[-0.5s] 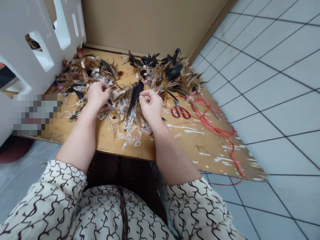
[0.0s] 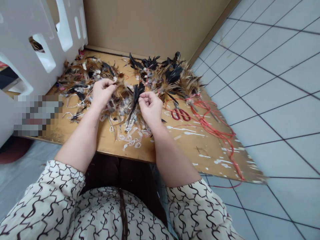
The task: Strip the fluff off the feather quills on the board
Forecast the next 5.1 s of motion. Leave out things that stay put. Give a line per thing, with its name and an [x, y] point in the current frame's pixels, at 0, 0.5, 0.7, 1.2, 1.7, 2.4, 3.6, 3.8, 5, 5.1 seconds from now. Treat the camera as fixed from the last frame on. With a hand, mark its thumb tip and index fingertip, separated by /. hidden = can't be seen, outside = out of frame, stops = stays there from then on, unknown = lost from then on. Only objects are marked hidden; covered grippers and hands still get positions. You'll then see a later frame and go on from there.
brown and dark feather tuft: [119, 87] [128, 95] [134, 89] [140, 91] [137, 93] [135, 95] [136, 95] [136, 95] [131, 98] [131, 99]
left hand: [115, 87]/[114, 89] [125, 94]/[122, 93] [129, 86]/[127, 90] [142, 98]/[134, 99] [141, 99]/[130, 100] [137, 99]/[131, 100] [135, 102]/[133, 102] [133, 103]/[131, 103] [135, 90]/[132, 95] [133, 89]/[131, 94]
right hand: [139, 98]/[138, 98] [130, 100]/[132, 99] [133, 96]/[136, 101] [137, 93]/[143, 100] [134, 97]/[140, 101] [130, 100]/[137, 101] [133, 99]/[139, 101] [132, 100]/[138, 102] [131, 96]/[133, 100] [129, 98]/[132, 103]

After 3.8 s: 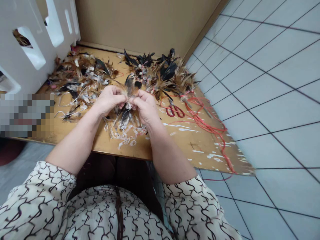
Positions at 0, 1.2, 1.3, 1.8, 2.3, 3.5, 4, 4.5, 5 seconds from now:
brown and dark feather tuft: [130, 92] [125, 95] [125, 96] [123, 100] [124, 100] [131, 99] hidden hidden hidden
golden brown feather tuft: hidden hidden hidden hidden hidden hidden hidden [106, 96] [107, 88]
left hand: [127, 100]/[125, 100] [129, 87]/[126, 92] [126, 86]/[125, 91] [114, 82]/[111, 86] [131, 91]/[124, 95] [125, 101]/[121, 103] [103, 90]/[104, 89] [104, 93]/[101, 97] [108, 84]/[103, 85]
right hand: [126, 97]/[132, 99] [124, 93]/[127, 97] [123, 95]/[126, 100] [123, 98]/[127, 105] [121, 101]/[124, 100] [130, 98]/[134, 100] [132, 95]/[135, 93] [133, 95]/[134, 93] [130, 95]/[131, 99]

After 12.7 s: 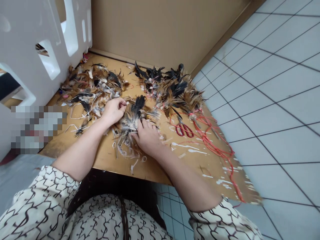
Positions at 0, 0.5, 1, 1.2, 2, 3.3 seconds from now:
left hand: [124, 107]/[126, 106] [125, 102]/[127, 99] [156, 161]/[161, 144] [151, 165]/[158, 150] [137, 151]/[133, 146] [145, 123]/[142, 124]
right hand: [132, 132]/[136, 119] [133, 126]/[138, 113] [156, 113]/[152, 113] [152, 112]/[148, 112] [147, 117]/[141, 117] [150, 117]/[146, 116]

